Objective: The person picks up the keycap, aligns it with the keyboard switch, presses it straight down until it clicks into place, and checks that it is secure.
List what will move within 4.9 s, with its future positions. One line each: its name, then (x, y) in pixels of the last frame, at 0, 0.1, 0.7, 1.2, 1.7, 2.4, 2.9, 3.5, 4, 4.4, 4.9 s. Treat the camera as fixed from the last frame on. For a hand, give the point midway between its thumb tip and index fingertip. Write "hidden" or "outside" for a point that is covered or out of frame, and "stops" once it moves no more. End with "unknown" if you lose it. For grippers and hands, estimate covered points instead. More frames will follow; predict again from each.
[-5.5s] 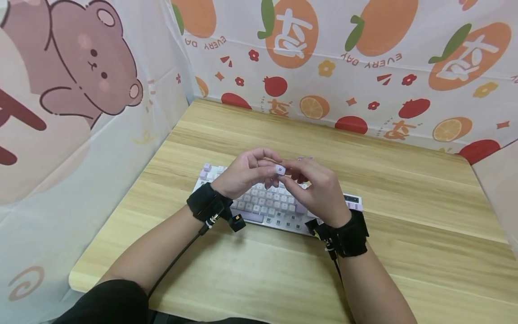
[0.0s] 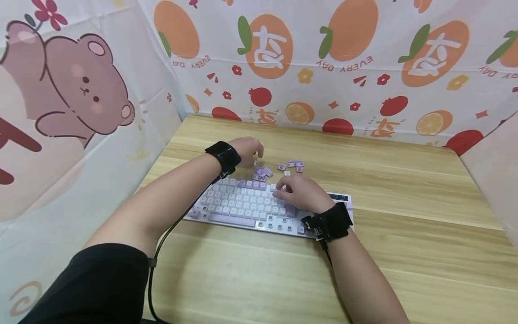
small white keycap: (256, 161) (256, 161) (259, 162) (274, 160) (286, 161) (275, 164) (268, 168) (251, 181) (226, 198) (200, 203) (202, 204)
left hand: (243, 160) (244, 160) (246, 160) (262, 158) (272, 158) (263, 159) (259, 165) (222, 160) (187, 181) stops
right hand: (260, 194) (260, 194) (261, 194) (264, 177) (271, 162) (263, 167) (254, 174) (238, 183) (211, 202) (183, 208) (187, 208)

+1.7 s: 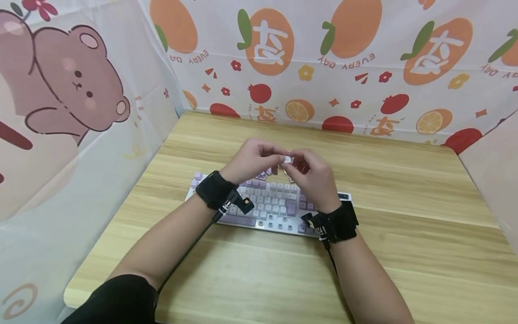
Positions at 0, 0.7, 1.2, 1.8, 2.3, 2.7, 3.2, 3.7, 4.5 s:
small white keycap: (287, 160) (276, 164) (269, 168) (252, 181) (226, 198) (199, 203) (201, 203) (198, 204) hidden
left hand: (274, 157) (264, 158) (260, 164) (221, 159) (185, 179) (185, 179) (183, 180) (182, 184) (188, 192)
right hand: (272, 161) (263, 166) (255, 173) (238, 182) (210, 201) (182, 207) (186, 208) (188, 208) (187, 214)

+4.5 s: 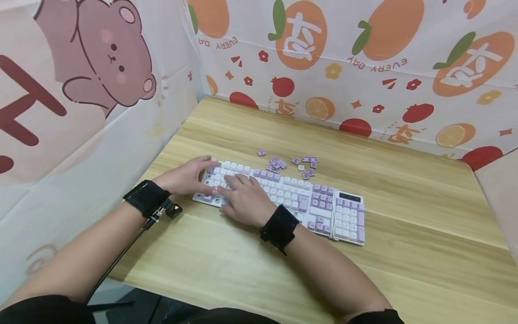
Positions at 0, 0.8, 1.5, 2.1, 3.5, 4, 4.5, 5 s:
left hand: (205, 177) (205, 177) (202, 178) (202, 179) (205, 179) (206, 181) (213, 169) (235, 153)
right hand: (204, 199) (204, 197) (200, 189) (198, 190) (203, 199) (208, 202) (270, 165) (288, 167)

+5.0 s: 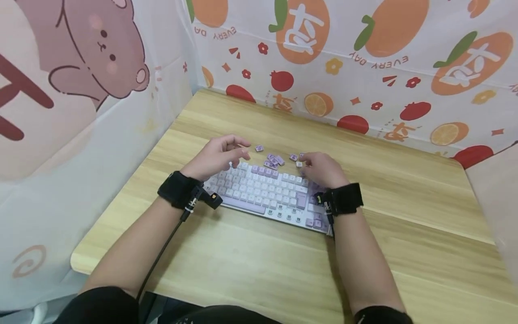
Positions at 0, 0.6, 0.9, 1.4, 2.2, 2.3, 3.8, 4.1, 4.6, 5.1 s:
small white keycap: (299, 164) (295, 163) (293, 162) (289, 161) (294, 166) (294, 166) (291, 158) (288, 160) stops
left hand: (235, 149) (215, 145) (211, 142) (205, 172) (202, 182) (204, 181) (281, 159) stops
right hand: (288, 164) (284, 166) (276, 160) (275, 160) (280, 162) (280, 162) (284, 159) (277, 162) stops

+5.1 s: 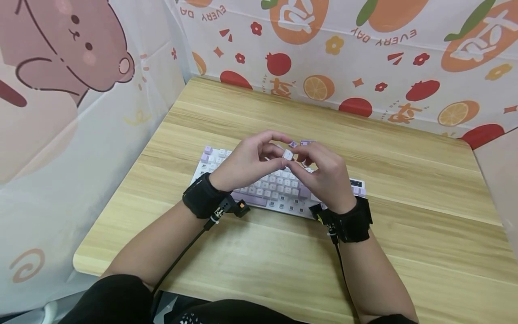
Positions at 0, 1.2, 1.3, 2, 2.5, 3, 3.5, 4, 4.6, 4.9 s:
small white keycap: (287, 156) (282, 199) (282, 198) (282, 197) (280, 197) hidden hidden hidden hidden hidden
left hand: (277, 152) (269, 166) (270, 168) (270, 173) (265, 169) (258, 159) (245, 149) (250, 153) stops
right hand: (276, 158) (269, 200) (269, 200) (267, 199) (265, 175) (264, 178) (274, 174) (294, 151) (294, 149) (294, 146)

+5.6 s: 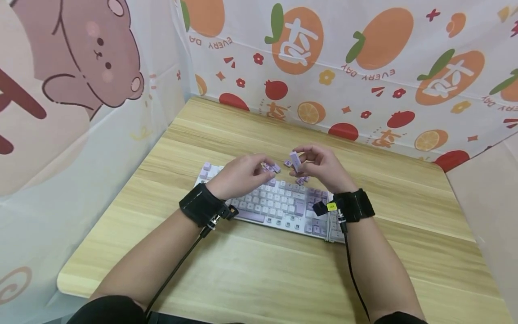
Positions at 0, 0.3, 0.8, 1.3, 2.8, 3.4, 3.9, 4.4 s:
long purple keycap: (296, 162) (294, 169) (298, 181) (295, 183) (295, 186) (296, 202) (297, 212) (298, 211)
left hand: (262, 173) (273, 172) (280, 182) (283, 185) (279, 189) (279, 204) (280, 212) (279, 211)
right hand: (283, 158) (281, 168) (284, 178) (281, 179) (284, 184) (285, 206) (287, 216) (286, 215)

